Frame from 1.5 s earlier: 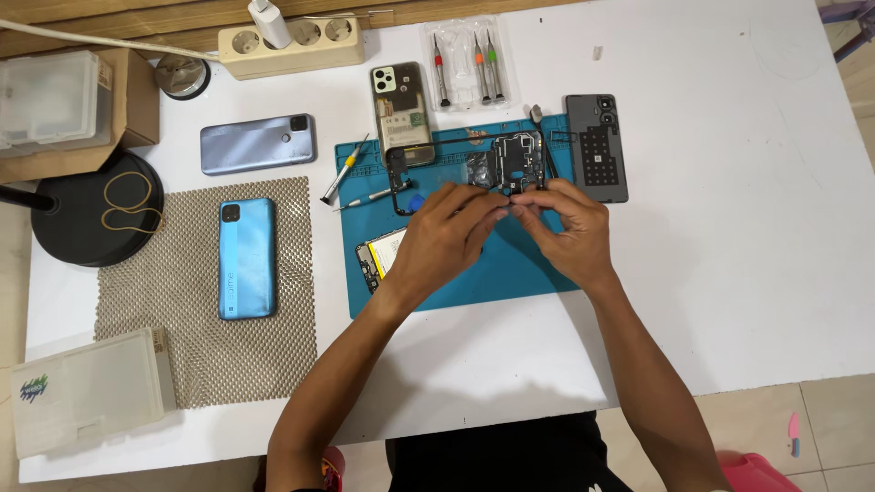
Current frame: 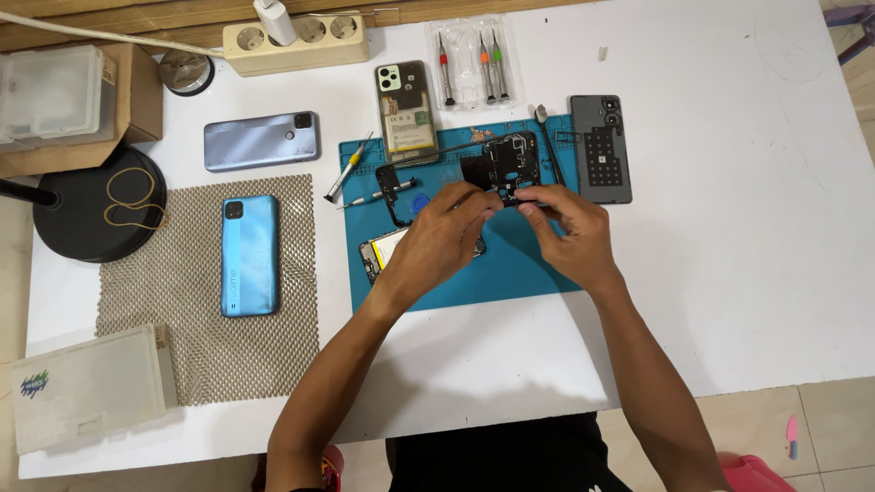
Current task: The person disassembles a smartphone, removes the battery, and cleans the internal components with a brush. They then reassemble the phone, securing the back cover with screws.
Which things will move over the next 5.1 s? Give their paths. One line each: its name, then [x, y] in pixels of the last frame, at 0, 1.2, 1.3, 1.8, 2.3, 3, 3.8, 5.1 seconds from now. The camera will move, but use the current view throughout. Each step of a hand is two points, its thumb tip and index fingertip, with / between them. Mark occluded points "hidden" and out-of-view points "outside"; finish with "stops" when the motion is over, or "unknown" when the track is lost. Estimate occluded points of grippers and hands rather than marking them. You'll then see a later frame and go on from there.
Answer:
left hand: [488, 219]/[498, 206] [466, 232]/[500, 208] [466, 231]/[501, 207] [470, 229]/[502, 208] [470, 234]/[509, 203] [472, 226]/[503, 204] [488, 216]/[484, 198] [457, 225]/[484, 205]

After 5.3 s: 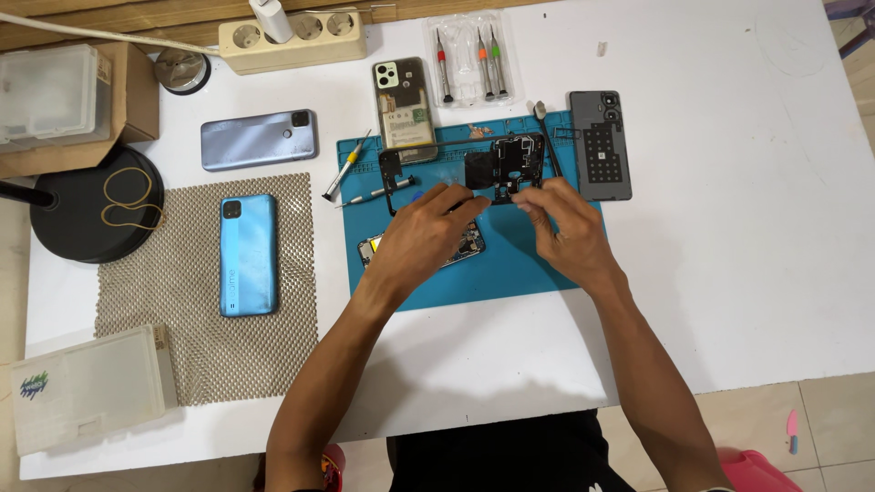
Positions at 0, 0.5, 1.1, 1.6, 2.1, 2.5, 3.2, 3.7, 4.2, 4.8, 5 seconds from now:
black phone mid-frame: [462, 172] [474, 173] [509, 213] [541, 149] [602, 138] [599, 148] stops
opened smartphone body: [420, 249] [420, 249] [420, 249] [420, 249] [420, 249] [420, 249] [423, 242] [459, 239] stops
white and yellow battery: [377, 246] [377, 246] [377, 246] [377, 246] [377, 246] [377, 246] [417, 245] [449, 245] stops
left hand: [455, 224]/[480, 202] [490, 227]/[480, 188] [475, 210]/[475, 201] [518, 153]/[521, 144] [588, 151]/[568, 139] [568, 133]/[554, 128] [414, 291]/[410, 216] [439, 227]/[435, 188] [413, 215]/[415, 191] [426, 218]/[427, 195] [447, 231]/[445, 216]
right hand: [523, 206]/[517, 199] [534, 199]/[529, 197] [564, 182]/[559, 179] [558, 176]/[578, 134] [634, 145]/[639, 141] [632, 148]/[634, 146] [504, 205]/[503, 196] [518, 197]/[517, 187] [509, 203]/[508, 194] [482, 250]/[486, 205] [478, 279]/[482, 197]

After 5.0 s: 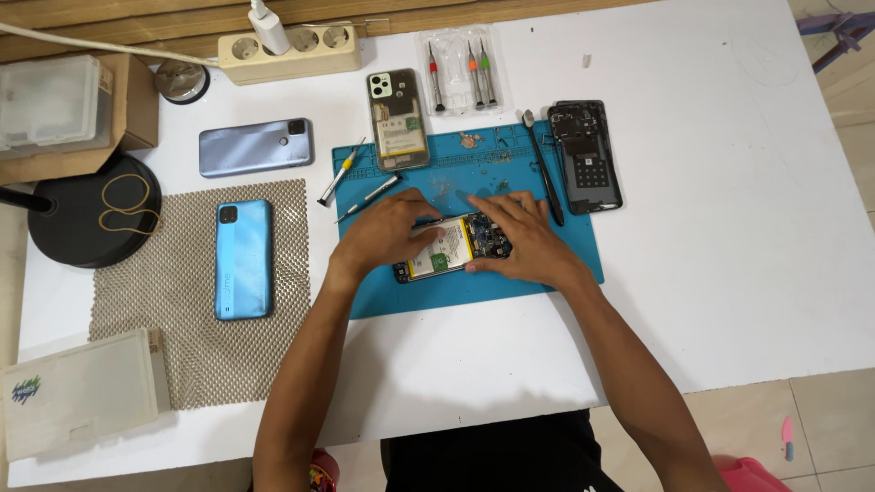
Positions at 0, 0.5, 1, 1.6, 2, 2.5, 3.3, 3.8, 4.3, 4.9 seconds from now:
white and yellow battery: [439, 249] [439, 249] [439, 249] [439, 249] [439, 249] [439, 249] [439, 253] [447, 232] [462, 193] [435, 171]
blue pry pick: [411, 207] [411, 207] [401, 212] [414, 214] [418, 219] [428, 219] [423, 219] [410, 206] [406, 193] [390, 181]
left hand: [437, 236]/[435, 221] [406, 222]/[407, 196] [406, 224]/[401, 207] [413, 218]/[422, 204] [418, 218]/[421, 215] [423, 222]/[432, 215] [426, 211]/[427, 226] [442, 228]/[409, 219] [443, 196]/[410, 201] [423, 176]/[399, 191]
right hand: [468, 282]/[471, 202] [472, 289]/[470, 210] [479, 287]/[483, 210] [480, 290]/[484, 216] [479, 290]/[484, 217] [479, 290]/[485, 218] [477, 285]/[470, 229] [478, 245]/[487, 200] [484, 216]/[483, 198] [521, 188]/[522, 173]

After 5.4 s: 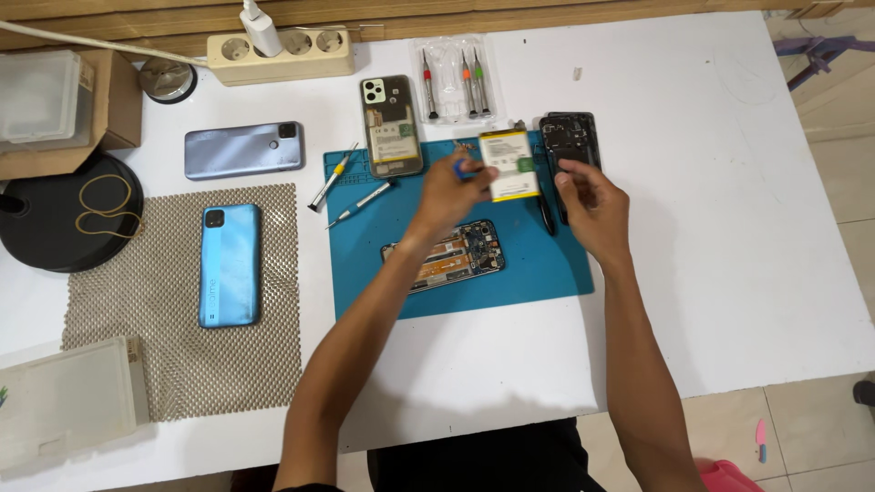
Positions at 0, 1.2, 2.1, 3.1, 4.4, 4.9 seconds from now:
white and yellow battery: [510, 165] [558, 174] stops
blue pry pick: [462, 168] hidden [430, 210] stops
small thin phone component: hidden hidden hidden [460, 228] [565, 188] [566, 187]
left hand: [492, 172]/[469, 182] [486, 161]/[479, 178] [443, 248]/[445, 241] [465, 233]/[463, 226] [435, 241]/[425, 223] [432, 298]/[426, 234]
right hand: [559, 177]/[561, 166] [560, 176]/[557, 174] [475, 245]/[473, 231] [475, 231]/[475, 229] [577, 183]/[583, 181] [491, 223]/[496, 211]

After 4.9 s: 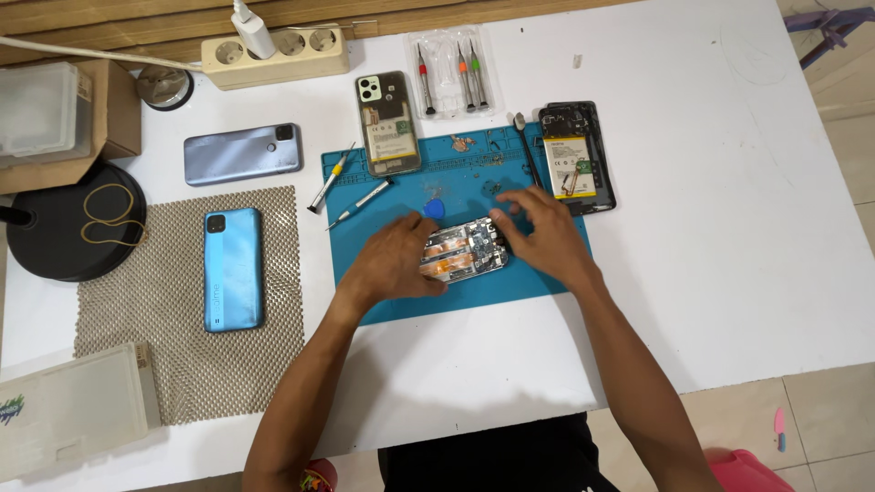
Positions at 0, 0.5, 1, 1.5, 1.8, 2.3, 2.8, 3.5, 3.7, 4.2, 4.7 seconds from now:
opened smartphone body: [448, 254] [477, 216] [485, 224] [481, 221] [483, 222] [483, 223] [477, 219] [477, 219] [480, 219] [483, 224] [484, 225]
left hand: [437, 294]/[430, 230] [485, 258]/[454, 220] [476, 230]/[478, 215] [470, 226]/[474, 209] [471, 226]/[472, 209] [471, 227]/[473, 206] [466, 225]/[467, 204] [467, 226]/[468, 204] [469, 227]/[470, 203] stops
right hand: [495, 217]/[500, 205] [499, 206]/[502, 182] [492, 208]/[491, 194] [496, 209]/[490, 195] [498, 207]/[493, 199] [498, 208]/[495, 199] [487, 209]/[498, 184] [491, 206]/[495, 195] [497, 203]/[522, 176] [499, 205]/[500, 190] [502, 206]/[498, 187]

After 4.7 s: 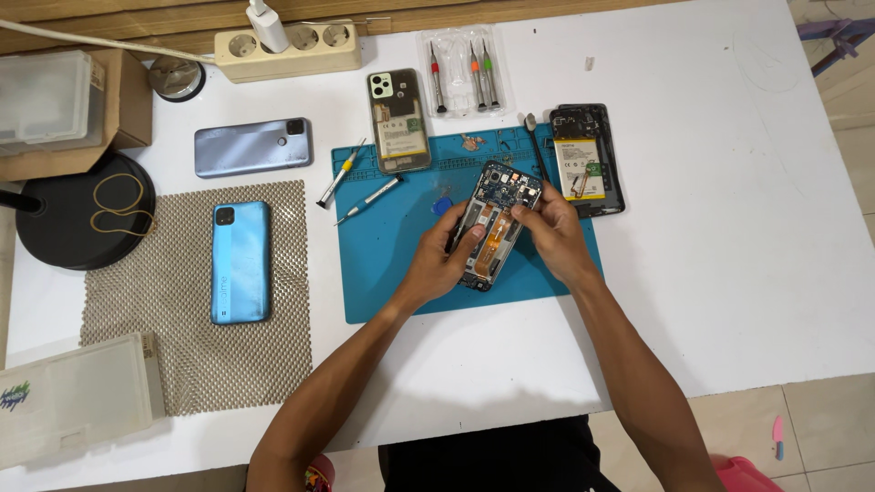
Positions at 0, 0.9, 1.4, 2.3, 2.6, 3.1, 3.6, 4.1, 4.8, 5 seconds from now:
opened smartphone body: [494, 225] [443, 253] [451, 255] stops
blue pry pick: [443, 206] [443, 206] [444, 205] [480, 215] [495, 212] stops
left hand: [481, 232]/[485, 204] [444, 248]/[449, 230] [447, 233]/[443, 215] [467, 217]/[473, 209] [441, 219]/[447, 197] [448, 227]/[437, 199] [431, 231]/[430, 202] [437, 220]/[437, 201] [427, 219]/[440, 193] [422, 223]/[438, 197]
right hand: [512, 207]/[508, 188] [496, 221]/[502, 196] [499, 216]/[502, 200] [488, 223]/[484, 207] [497, 216]/[495, 205] stops

